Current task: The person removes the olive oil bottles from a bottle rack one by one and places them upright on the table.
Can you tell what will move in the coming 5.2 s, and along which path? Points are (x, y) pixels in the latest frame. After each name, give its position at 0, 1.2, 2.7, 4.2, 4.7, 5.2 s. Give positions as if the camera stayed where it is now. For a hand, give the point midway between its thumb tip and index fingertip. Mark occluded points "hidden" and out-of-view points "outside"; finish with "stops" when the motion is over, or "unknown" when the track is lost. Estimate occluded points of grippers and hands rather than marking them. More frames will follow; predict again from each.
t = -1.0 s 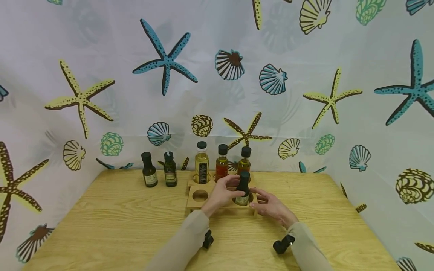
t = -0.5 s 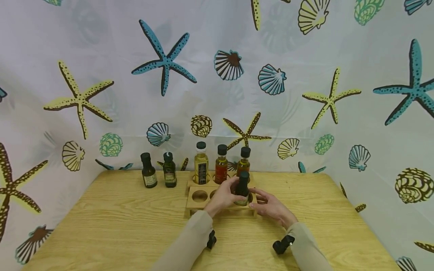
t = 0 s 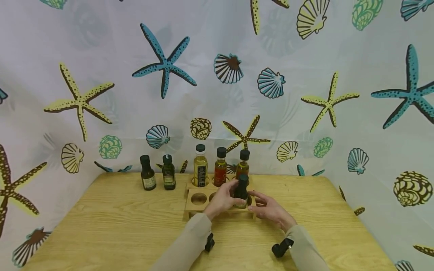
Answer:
dark green oil bottle with white label: (241, 191) (237, 182) (215, 183) (186, 182) (176, 184) (169, 185)
left hand: (232, 185) (227, 174) (208, 174) (179, 174) (171, 175) (164, 176)

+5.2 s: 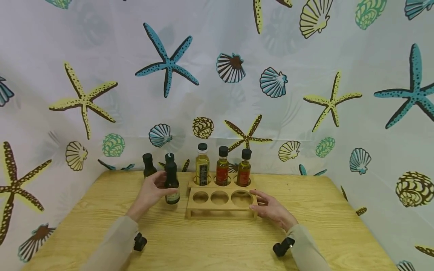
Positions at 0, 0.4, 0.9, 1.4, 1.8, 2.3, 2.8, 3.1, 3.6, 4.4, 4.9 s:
dark green oil bottle with white label: (172, 184) (164, 184) (156, 184) (148, 184) (142, 185) (139, 183) (137, 180) (133, 179) (131, 176) (128, 174) (128, 172)
left hand: (166, 175) (159, 175) (152, 175) (147, 174) (142, 174) (139, 173) (135, 171) (133, 170) (131, 168) (126, 166) (124, 167)

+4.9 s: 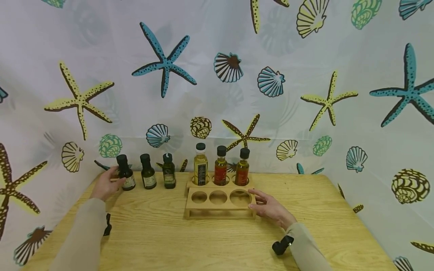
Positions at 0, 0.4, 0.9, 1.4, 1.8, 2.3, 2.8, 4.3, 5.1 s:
left hand: (121, 167) (119, 165) (124, 164) (136, 163) (146, 162) (157, 165) (166, 168) (181, 165) (187, 161)

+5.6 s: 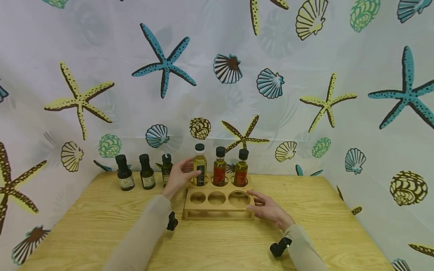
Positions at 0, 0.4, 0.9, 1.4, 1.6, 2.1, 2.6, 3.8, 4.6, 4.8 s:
yellow oil bottle with black label: (199, 166) (200, 166) (199, 166) (199, 165) (197, 163) (195, 159) (190, 157) (172, 170) (163, 182) (161, 183)
left hand: (189, 161) (189, 161) (188, 161) (187, 159) (186, 157) (184, 152) (179, 150) (162, 162) (154, 171) (153, 172)

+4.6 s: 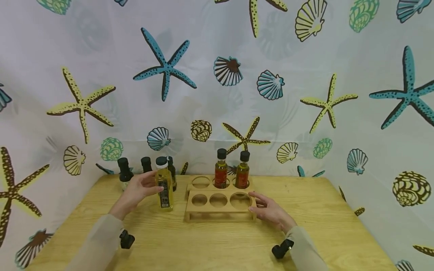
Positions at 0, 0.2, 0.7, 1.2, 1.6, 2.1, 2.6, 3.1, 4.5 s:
left hand: (155, 174) (154, 174) (153, 174) (152, 173) (153, 172) (153, 173) (154, 170) (152, 164) (169, 168)

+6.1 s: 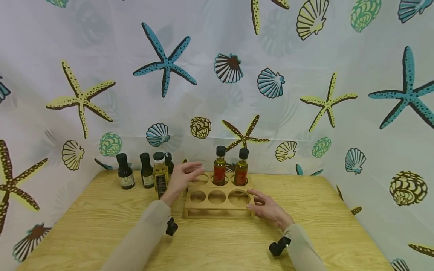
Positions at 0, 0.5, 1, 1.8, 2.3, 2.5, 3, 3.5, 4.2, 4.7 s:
left hand: (194, 162) (200, 162) (205, 161) (208, 160) (211, 159) (212, 159) (211, 159) (210, 156) (208, 152) (203, 153)

